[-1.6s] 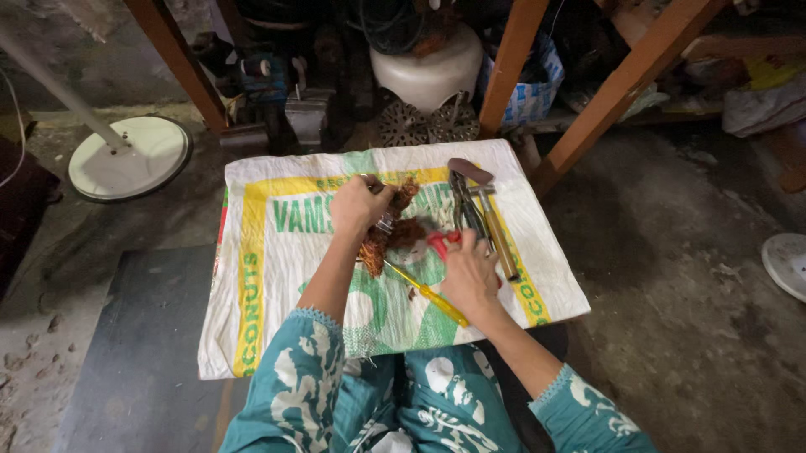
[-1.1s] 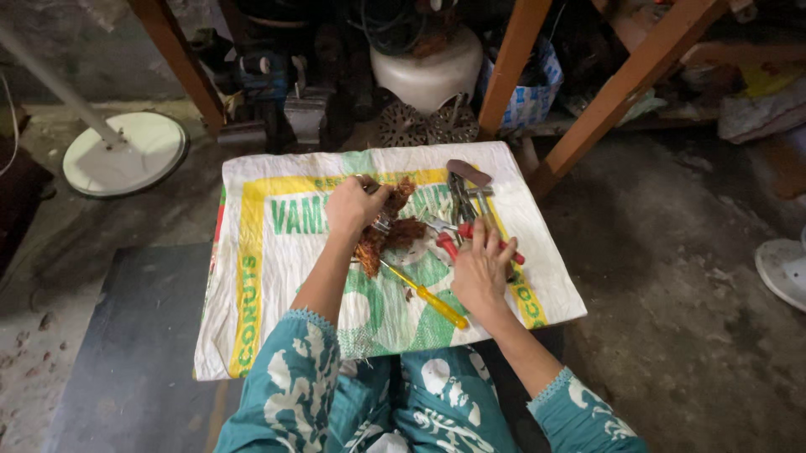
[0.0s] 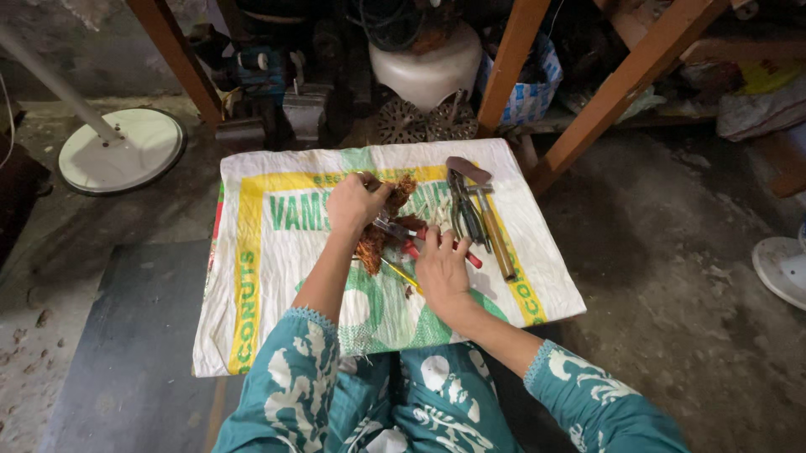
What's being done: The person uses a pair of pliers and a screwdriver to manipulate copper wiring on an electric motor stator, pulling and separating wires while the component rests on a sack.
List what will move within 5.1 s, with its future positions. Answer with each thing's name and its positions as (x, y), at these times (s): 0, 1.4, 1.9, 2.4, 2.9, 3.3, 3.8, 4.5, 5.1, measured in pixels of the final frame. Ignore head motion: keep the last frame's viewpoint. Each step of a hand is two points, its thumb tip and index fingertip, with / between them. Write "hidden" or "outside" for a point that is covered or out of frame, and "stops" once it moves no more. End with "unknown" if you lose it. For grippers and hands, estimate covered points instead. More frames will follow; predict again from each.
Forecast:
red-handled pliers: (417, 238) (411, 238) (416, 248) (415, 253) (406, 247) (422, 261) (462, 242) (455, 246) (453, 250)
right hand: (432, 260)/(435, 242) (429, 261)/(433, 245) (429, 273)/(430, 259) (427, 286)/(432, 269) (419, 272)/(422, 262) (442, 289)/(442, 283) (466, 275)/(471, 261) (460, 275)/(465, 262) (429, 297)/(421, 281)

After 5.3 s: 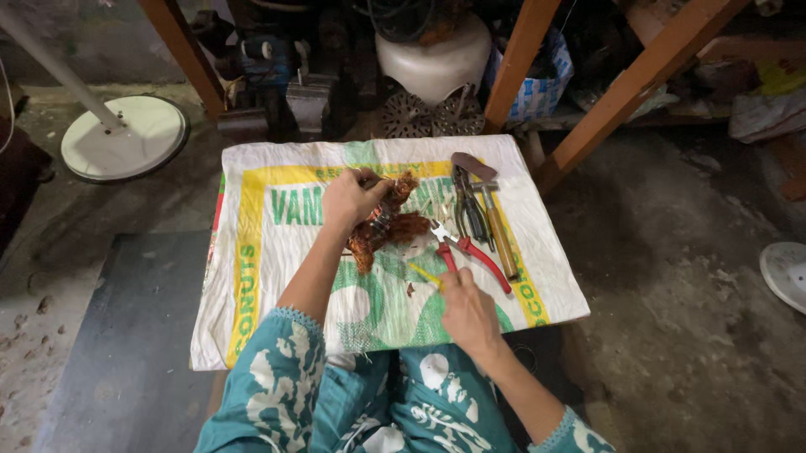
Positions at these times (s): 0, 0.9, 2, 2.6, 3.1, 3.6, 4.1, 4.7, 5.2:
motor stator with copper windings: (378, 220) (381, 221) (367, 221) (360, 215) (371, 217) (360, 215) (368, 221) (384, 224) (384, 223)
yellow screwdriver: (432, 279) (430, 252) (436, 256) (436, 252) (431, 250) (431, 248) (430, 255) (425, 273) (442, 258)
left hand: (390, 183)/(376, 183) (394, 185)/(379, 184) (375, 183)/(373, 183) (359, 183)/(365, 181) (375, 181)/(371, 179) (361, 184)/(367, 182) (376, 183)/(367, 185) (396, 187)/(381, 184) (406, 193)/(389, 188)
right hand: (448, 295)/(445, 283) (453, 268)/(442, 258) (445, 267)/(438, 256) (444, 268)/(437, 254) (450, 272)/(438, 255) (445, 266)/(434, 253) (447, 280)/(437, 258) (435, 275)/(421, 260) (392, 231)/(388, 218)

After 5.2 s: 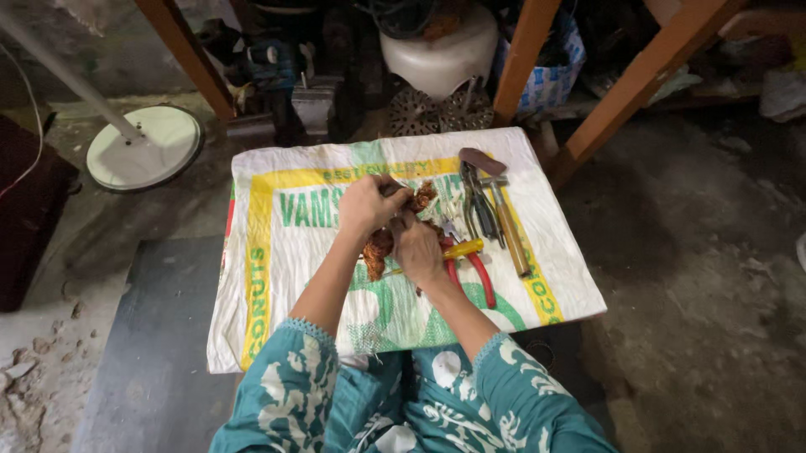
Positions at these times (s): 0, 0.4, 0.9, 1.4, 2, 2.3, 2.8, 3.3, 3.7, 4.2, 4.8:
yellow screwdriver: (447, 254) (447, 254) (447, 254) (435, 275) (450, 259) (445, 257) (439, 258) (443, 259) (442, 259) (441, 260) (431, 263)
left hand: (409, 193)/(393, 189) (412, 194)/(394, 187) (409, 192)/(394, 190) (396, 189)/(383, 188) (395, 187)/(381, 189) (396, 187)/(379, 188) (396, 187)/(381, 188) (398, 190)/(383, 190) (397, 190)/(382, 190) (396, 189)/(384, 189) (377, 189)/(371, 188)
right hand: (398, 232)/(393, 219) (404, 241)/(407, 235) (450, 216)/(451, 207) (430, 291)/(429, 275) (466, 266)/(454, 251) (457, 266)/(444, 254) (455, 268)/(443, 256) (454, 264)/(446, 255) (455, 264)/(446, 256) (453, 265)/(445, 257) (445, 274)/(437, 259)

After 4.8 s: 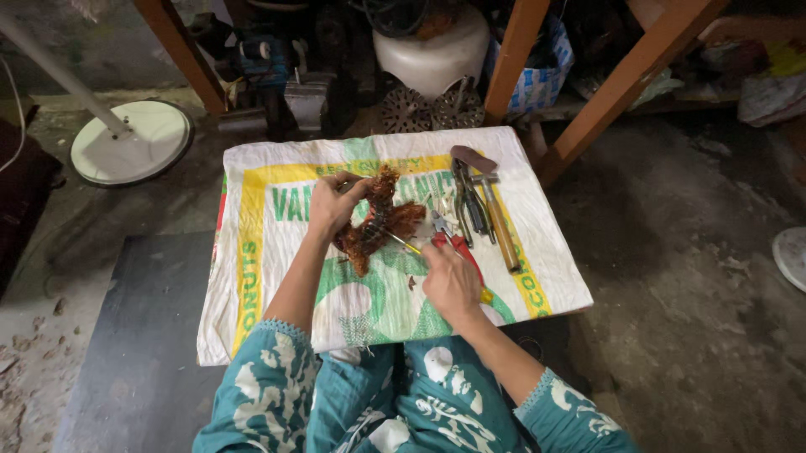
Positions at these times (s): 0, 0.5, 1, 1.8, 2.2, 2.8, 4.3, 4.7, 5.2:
yellow screwdriver: (422, 255) (426, 250) (426, 256) (424, 256) (426, 255) (419, 257) (427, 277) (413, 296) (413, 296)
left hand: (369, 183)/(362, 182) (371, 184)/(365, 184) (372, 187)/(363, 185) (376, 183)/(367, 183) (378, 184)/(369, 184) (366, 184)/(360, 185) (375, 185)/(366, 184) (390, 185)/(379, 185) (387, 179)/(372, 182)
right hand: (435, 267)/(427, 253) (435, 265)/(428, 257) (438, 266)/(433, 257) (431, 262)/(430, 256) (433, 257)/(428, 252) (425, 257)/(420, 251) (428, 281)/(428, 275) (431, 260)/(444, 248) (446, 275)/(458, 268)

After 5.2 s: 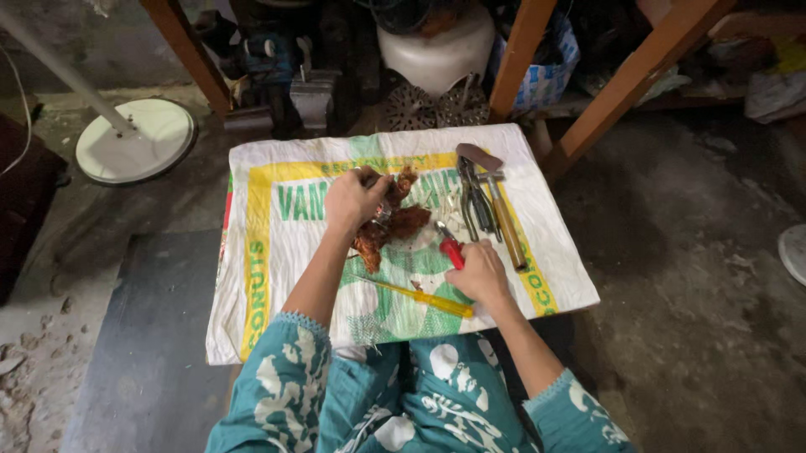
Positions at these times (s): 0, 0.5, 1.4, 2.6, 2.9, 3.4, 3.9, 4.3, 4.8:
red-handled pliers: (452, 249) (417, 241) (417, 246) (452, 239) (456, 234) (459, 228) (463, 215) stops
left hand: (391, 178)/(376, 181) (392, 180)/(378, 183) (392, 180)/(375, 183) (385, 182)/(374, 181) (385, 188)/(376, 185) (379, 191)/(377, 188) (372, 203)/(372, 195) (365, 190)/(362, 191) (386, 186)/(371, 187)
right hand: (451, 274)/(462, 267) (428, 265)/(429, 256) (427, 265)/(432, 254) (460, 257)/(459, 241) (463, 258)/(463, 243) (462, 254)/(466, 238) (458, 243)/(472, 232) stops

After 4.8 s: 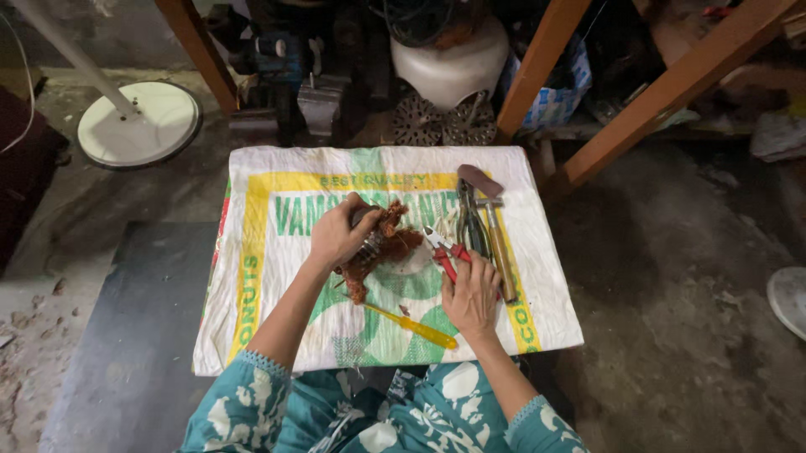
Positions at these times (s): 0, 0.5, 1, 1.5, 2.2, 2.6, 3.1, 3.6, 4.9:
motor stator with copper windings: (371, 243) (377, 237) (372, 233) (386, 233) (381, 231) (395, 236) (383, 234) (382, 233) (380, 220)
yellow screwdriver: (407, 323) (407, 323) (407, 323) (407, 323) (407, 323) (407, 323) (407, 323) (407, 323) (425, 277)
left hand: (379, 214)/(365, 212) (382, 205)/(365, 205) (358, 200)/(340, 188) (388, 201)/(387, 180) (399, 242)/(398, 186) (423, 249)/(416, 187) (410, 225)/(348, 192) (421, 241)/(406, 212) (411, 196)/(396, 190)
right hand: (445, 276)/(459, 261) (444, 276)/(457, 265) (445, 275)/(458, 267) (446, 276)/(459, 266) (448, 277)/(461, 269) (447, 278)/(459, 269) (443, 279)/(456, 267) (443, 282)/(452, 273) (434, 289)/(430, 276)

